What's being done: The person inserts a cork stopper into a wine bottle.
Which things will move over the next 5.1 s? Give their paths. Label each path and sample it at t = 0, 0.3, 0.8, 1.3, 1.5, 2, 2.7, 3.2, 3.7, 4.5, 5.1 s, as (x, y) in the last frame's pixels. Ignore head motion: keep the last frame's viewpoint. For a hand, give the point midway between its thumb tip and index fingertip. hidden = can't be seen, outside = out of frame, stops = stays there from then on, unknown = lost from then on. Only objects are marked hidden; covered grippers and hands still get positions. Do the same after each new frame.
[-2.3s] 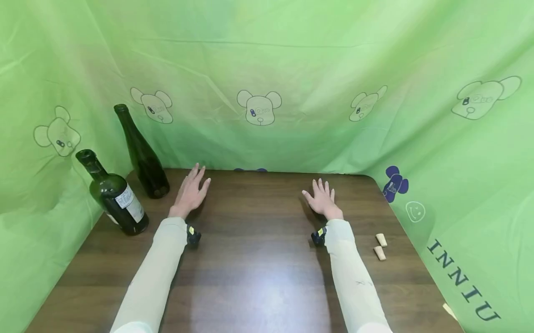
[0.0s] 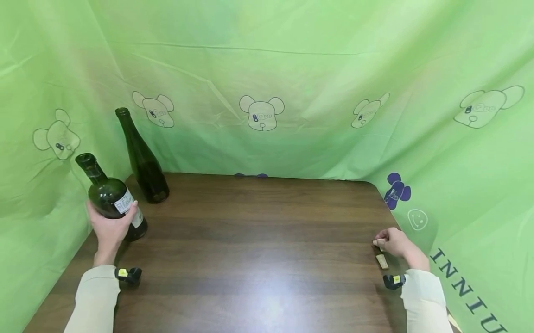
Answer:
green wine bottle with white label: (115, 201) (117, 200) (139, 188) (192, 183) (217, 188) (254, 194) (266, 204) stops
tapered cork stopper: (381, 246) (377, 237) (369, 222) (351, 196) (343, 187) (319, 171) (285, 156) (275, 159) stops
left hand: (118, 198) (121, 196) (146, 184) (201, 183) (227, 187) (264, 195) (277, 203) stops
right hand: (383, 244) (380, 238) (373, 223) (354, 196) (346, 187) (322, 171) (287, 157) (276, 160) stops

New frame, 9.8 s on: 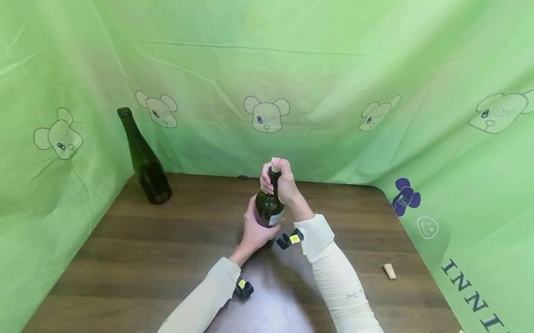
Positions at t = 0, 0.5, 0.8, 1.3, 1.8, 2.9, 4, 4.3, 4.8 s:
green wine bottle with white label: (269, 209) (269, 209) (269, 210) (270, 210) (271, 210) (270, 210) (314, 199) (342, 194) (371, 191)
tapered cork stopper: (275, 166) (276, 165) (276, 166) (276, 167) (278, 167) (278, 163) (337, 153) (370, 150) (402, 148)
left hand: (279, 209) (278, 209) (278, 209) (280, 210) (280, 210) (280, 210) (233, 187) (161, 157) (133, 131)
right hand: (278, 172) (279, 169) (279, 169) (279, 171) (281, 171) (276, 173) (331, 164) (364, 161) (395, 157)

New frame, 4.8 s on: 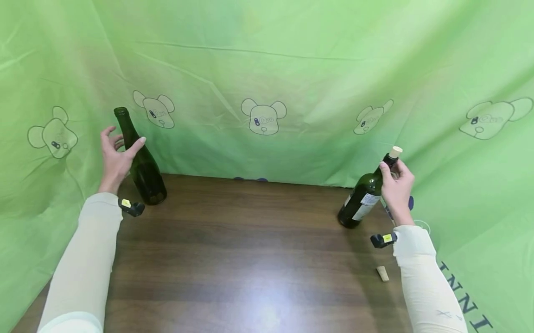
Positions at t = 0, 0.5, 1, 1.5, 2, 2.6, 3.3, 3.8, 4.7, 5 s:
green wine bottle with white label: (365, 193) (368, 185) stops
tall slender green bottle: (143, 165) (146, 165) (150, 166) (184, 171) (238, 189) (260, 204) (264, 209) stops
tapered cork stopper: (382, 274) (382, 274) (382, 274) (382, 274) (382, 269) (379, 268) (343, 243) (316, 195) (279, 145) (277, 149)
left hand: (129, 131) (153, 146) (159, 149) (197, 155) (254, 175) (279, 193) (283, 199) stops
right hand: (389, 161) (390, 159) (399, 162) (393, 221) (388, 269) (383, 270) (348, 247) (317, 198) (285, 142) (281, 148)

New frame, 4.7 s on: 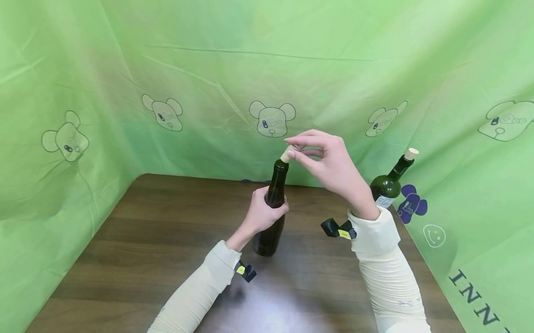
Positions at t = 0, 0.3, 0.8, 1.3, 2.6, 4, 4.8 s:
right hand: (294, 148) (289, 153) (283, 159) (285, 160) (279, 156) (283, 167) (284, 166)

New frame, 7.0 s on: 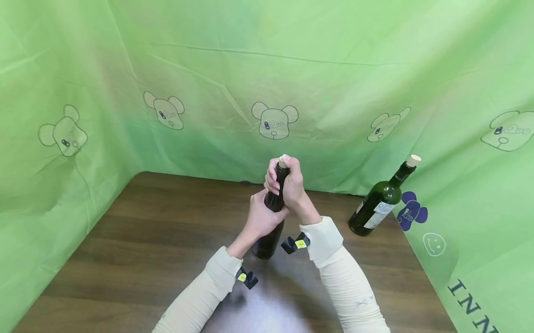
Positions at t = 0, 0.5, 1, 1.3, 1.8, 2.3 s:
tall slender green bottle: (271, 216) (270, 216) (271, 217) (273, 219) (286, 214) hidden
tapered cork stopper: (283, 163) (283, 162) (285, 162) (286, 164) (303, 159) hidden
right hand: (286, 169) (285, 169) (278, 176) (281, 179) (298, 172) unknown

